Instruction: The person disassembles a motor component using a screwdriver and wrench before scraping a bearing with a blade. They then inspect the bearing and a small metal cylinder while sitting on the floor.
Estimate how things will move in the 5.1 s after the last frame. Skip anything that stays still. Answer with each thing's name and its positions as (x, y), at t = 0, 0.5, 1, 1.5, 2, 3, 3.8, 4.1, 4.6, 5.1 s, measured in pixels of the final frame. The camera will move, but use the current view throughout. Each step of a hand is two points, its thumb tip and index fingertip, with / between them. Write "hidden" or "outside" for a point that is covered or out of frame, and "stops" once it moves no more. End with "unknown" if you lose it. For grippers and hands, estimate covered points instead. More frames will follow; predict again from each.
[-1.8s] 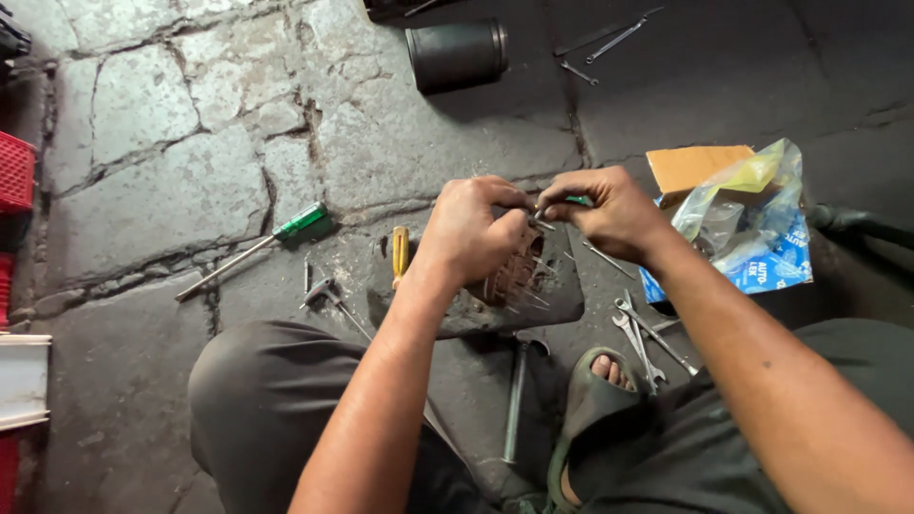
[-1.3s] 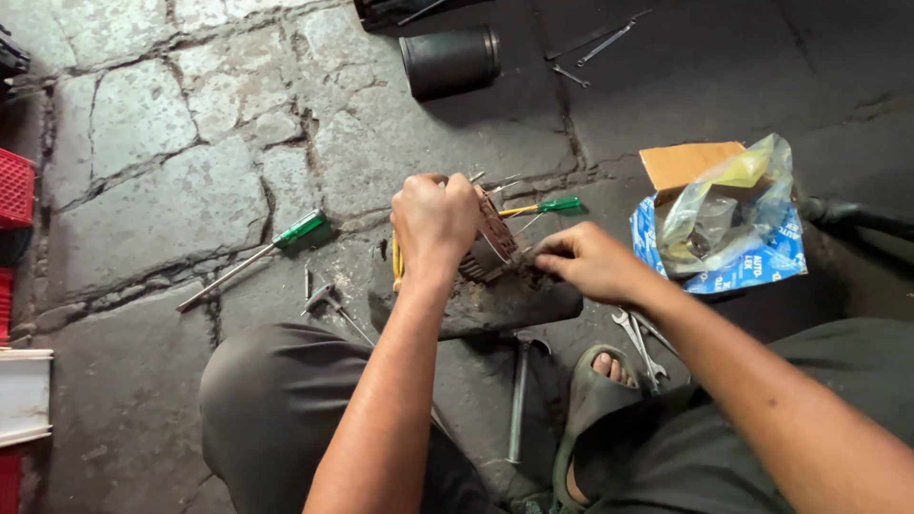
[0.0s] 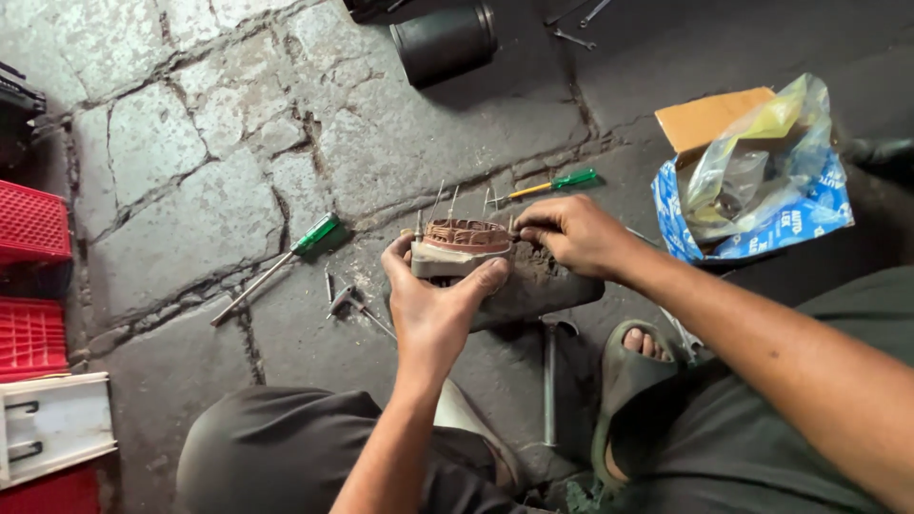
round motor housing with copper windings: (461, 251) (466, 249) (478, 255) (483, 248) (467, 248) (506, 282) (505, 287) (490, 280) (470, 246) (470, 242)
small metal wrench: (516, 233) (519, 232) (528, 263) (526, 267) (534, 285) (534, 225) (540, 227) (560, 184) (521, 251) (517, 259)
left hand: (499, 263)/(418, 233) (500, 259)/(426, 231) (431, 204)/(434, 207) (439, 207)/(430, 198) (444, 188)/(453, 190) (522, 223)/(511, 210) (517, 236)/(516, 215) (489, 221)/(494, 208) (436, 193)/(433, 211) (425, 193)/(426, 212)
right hand: (529, 234)/(517, 225) (527, 232)/(519, 223) (529, 262)/(531, 262) (533, 270)/(536, 291) (539, 275)/(545, 287) (567, 224)/(534, 214) (546, 229)/(534, 221) (574, 182)/(563, 177) (527, 259)/(528, 280) (520, 261)/(519, 290)

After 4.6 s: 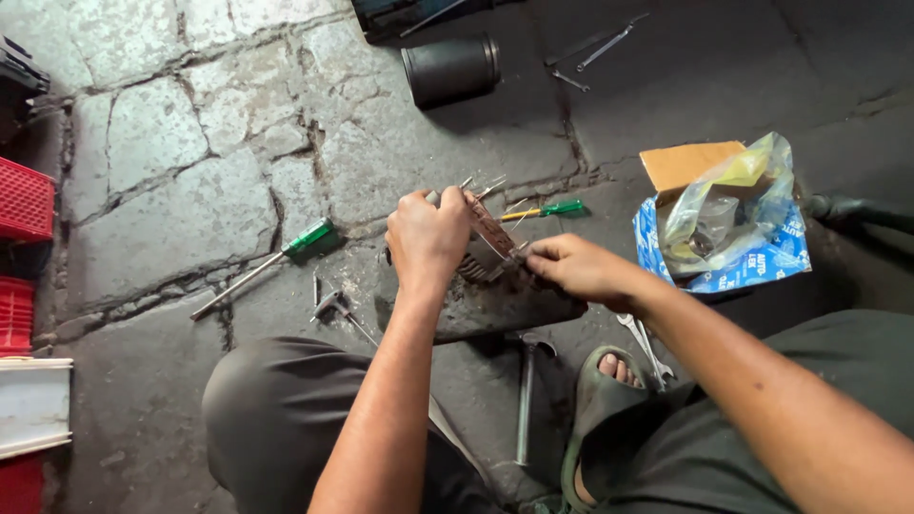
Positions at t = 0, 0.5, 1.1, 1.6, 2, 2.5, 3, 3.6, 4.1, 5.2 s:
round motor housing with copper windings: (478, 240) (477, 238) (473, 240) (460, 243) (462, 243) (460, 247) (462, 246) (482, 240) (472, 246) (512, 274)
small metal wrench: (521, 253) (518, 259) (514, 255) (501, 267) (497, 274) (494, 278) (498, 277) (521, 267) (515, 301) (543, 223)
left hand: (452, 188)/(445, 207) (441, 189)/(437, 208) (436, 193)/(441, 205) (427, 201)/(442, 195) (428, 203)/(448, 193) (424, 210)/(448, 193) (426, 212)/(448, 195) (440, 200)/(448, 197) (435, 203)/(441, 198) (517, 228)/(524, 211)
right hand: (527, 260)/(527, 280) (521, 260)/(518, 287) (516, 266)/(513, 267) (508, 278)/(497, 266) (501, 289)/(499, 282) (495, 292)/(497, 281) (500, 289)/(499, 280) (533, 280)/(521, 275) (517, 313)/(517, 334) (572, 224)/(547, 210)

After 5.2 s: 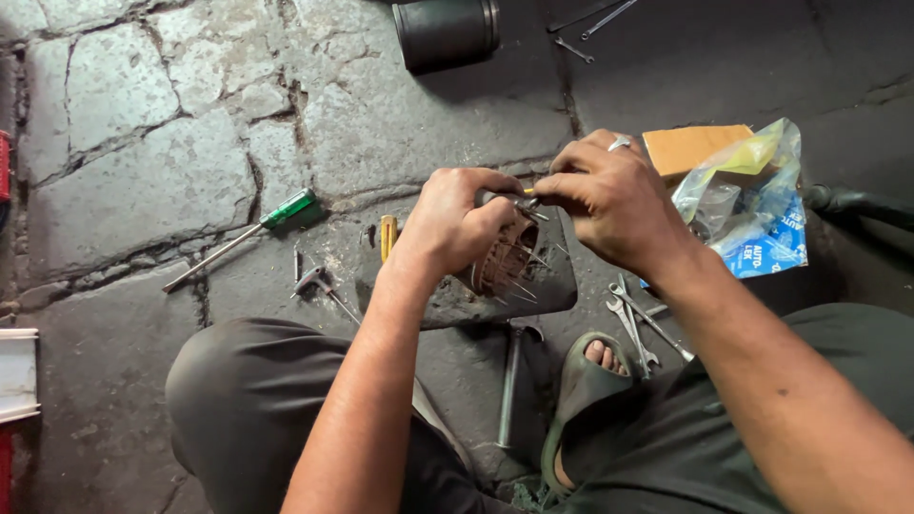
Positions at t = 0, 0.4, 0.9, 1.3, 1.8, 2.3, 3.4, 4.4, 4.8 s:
round motor housing with copper windings: (500, 254) (505, 256) (497, 255) (484, 241) (475, 216) (473, 217) (486, 214) (497, 248) (500, 254)
small metal wrench: (536, 201) (534, 203) (532, 204) (560, 166) (520, 238) (518, 235) (521, 246) (534, 196) (531, 198)
left hand: (507, 205)/(516, 187) (513, 197)/(521, 180) (503, 200)/(518, 181) (479, 190)/(494, 177) (438, 160)/(432, 160) (433, 162)/(444, 184) (447, 162)/(458, 170) (498, 192)/(511, 179) (509, 192)/(515, 181)
right hand: (566, 203)/(540, 187) (559, 196)/(542, 197) (545, 202)/(531, 191) (579, 165)/(568, 157) (522, 251)/(510, 260) (521, 244)/(505, 250) (524, 249)/(514, 260) (560, 196)/(540, 183) (564, 185)/(533, 187)

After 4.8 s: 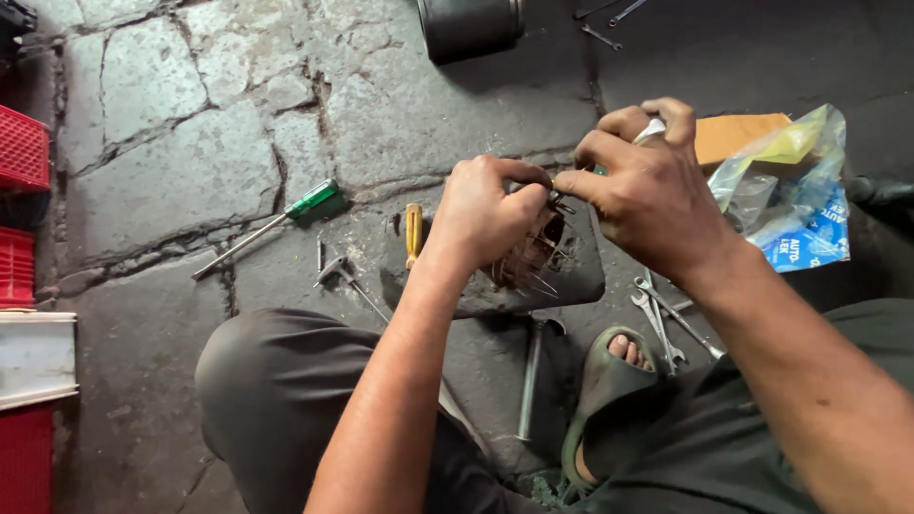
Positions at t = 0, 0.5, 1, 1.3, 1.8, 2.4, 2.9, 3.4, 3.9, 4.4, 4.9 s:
round motor housing with copper windings: (524, 250) (523, 254) (519, 248) (508, 233) (493, 210) (491, 213) (491, 214) (507, 208) (494, 211) (495, 212) (521, 249)
small metal wrench: (557, 193) (554, 194) (552, 195) (602, 143) (544, 230) (537, 231) (533, 237) (548, 240) (597, 192) (643, 125) (577, 185)
left hand: (535, 186)/(540, 175) (544, 190)/(543, 177) (526, 186)/(537, 175) (507, 174)/(511, 167) (452, 157)/(458, 184) (453, 159)/(460, 189) (451, 158)/(462, 177) (468, 151)/(476, 154) (463, 151)/(466, 172) (461, 157)/(468, 180) (528, 195)/(546, 184)
right hand: (592, 179)/(559, 181) (580, 180)/(567, 183) (558, 192)/(550, 184) (617, 145)/(615, 136) (550, 238)/(553, 252) (552, 244)/(538, 233) (556, 250)/(534, 240) (548, 251)/(533, 264) (592, 197)/(585, 220) (640, 132)/(627, 155) (592, 189)/(584, 177)

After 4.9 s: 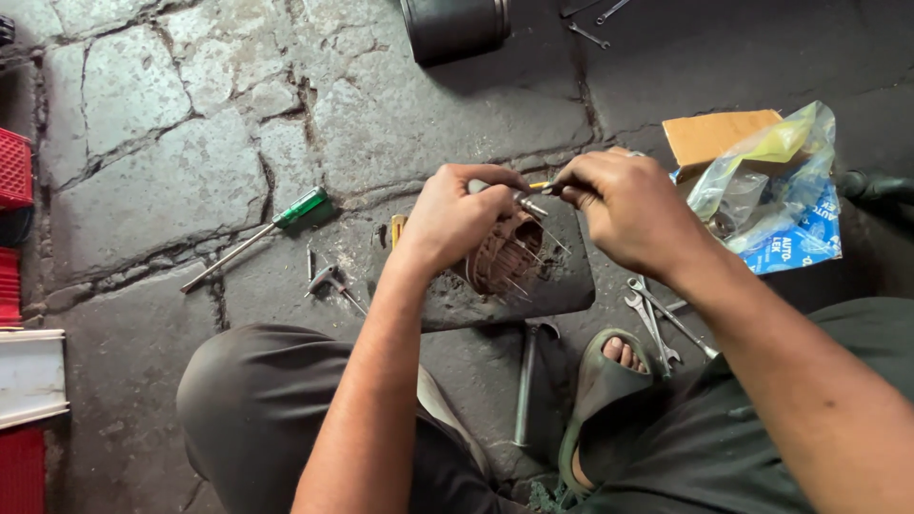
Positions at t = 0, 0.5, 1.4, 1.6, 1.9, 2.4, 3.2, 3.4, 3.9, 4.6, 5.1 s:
round motor housing with copper windings: (500, 254) (500, 256) (501, 252) (499, 258) (481, 224) (481, 212) (473, 220) (484, 216) (467, 219) (500, 253) (496, 257)
small metal wrench: (553, 188) (539, 203) (537, 200) (537, 208) (534, 221) (529, 240) (518, 245) (529, 252) (607, 170) (550, 197) (537, 205)
left hand: (504, 200)/(523, 188) (514, 198)/(526, 184) (503, 194)/(518, 173) (506, 200)/(518, 187) (462, 165)/(471, 158) (444, 154)/(451, 175) (424, 171)/(431, 178) (439, 165)/(437, 156) (445, 164)/(455, 159) (509, 194)/(521, 187) (510, 198)/(516, 183)
right hand: (567, 192)/(560, 180) (582, 204)/(547, 195) (547, 198)/(546, 196) (547, 212)/(548, 211) (596, 178)/(603, 189) (532, 244)/(533, 257) (533, 256)/(520, 255) (527, 265)/(520, 277) (605, 184)/(589, 201) (562, 204)/(557, 193) (566, 196)/(552, 196)

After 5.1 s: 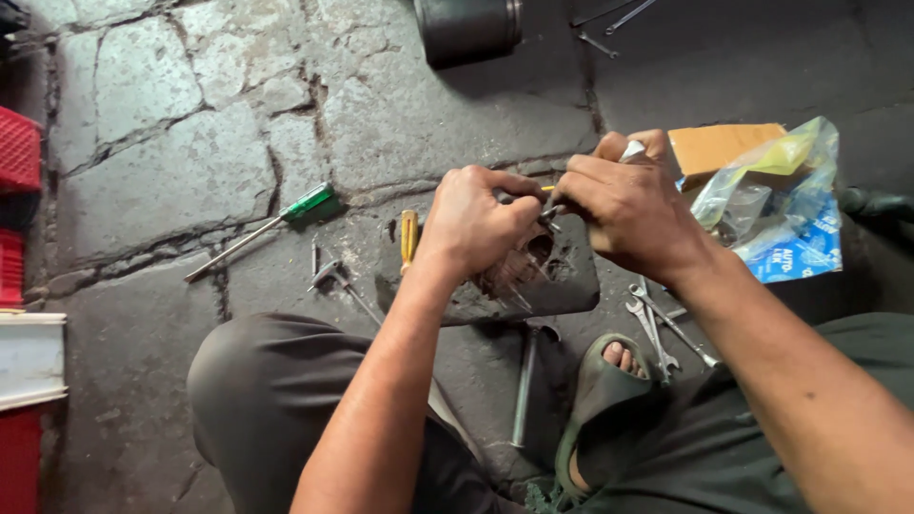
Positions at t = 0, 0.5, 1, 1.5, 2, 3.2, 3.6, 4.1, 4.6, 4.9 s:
round motor housing with copper windings: (511, 260) (503, 245) (500, 217) (490, 222) (496, 231) (511, 252) (517, 258) (511, 255) (491, 226) (491, 222)
small metal wrench: (553, 210) (576, 175) (538, 250) (530, 247) (535, 262) (546, 201) (552, 203) (545, 206) (575, 220) (537, 243)
left hand: (528, 202)/(533, 187) (506, 181)/(512, 176) (479, 159)/(475, 170) (471, 162)/(482, 173) (461, 180)/(456, 171) (517, 192)/(528, 184) (531, 188)/(532, 177) (516, 193)/(531, 184) (464, 168)/(463, 168) (460, 161)/(459, 176)
right hand: (582, 202)/(568, 201) (585, 179)/(583, 182) (540, 257)/(539, 279) (534, 258)/(522, 244) (536, 270)/(523, 281) (566, 208)/(551, 191) (596, 195)/(567, 192) (549, 206)/(545, 209) (572, 225)/(573, 228) (545, 258)/(546, 276)

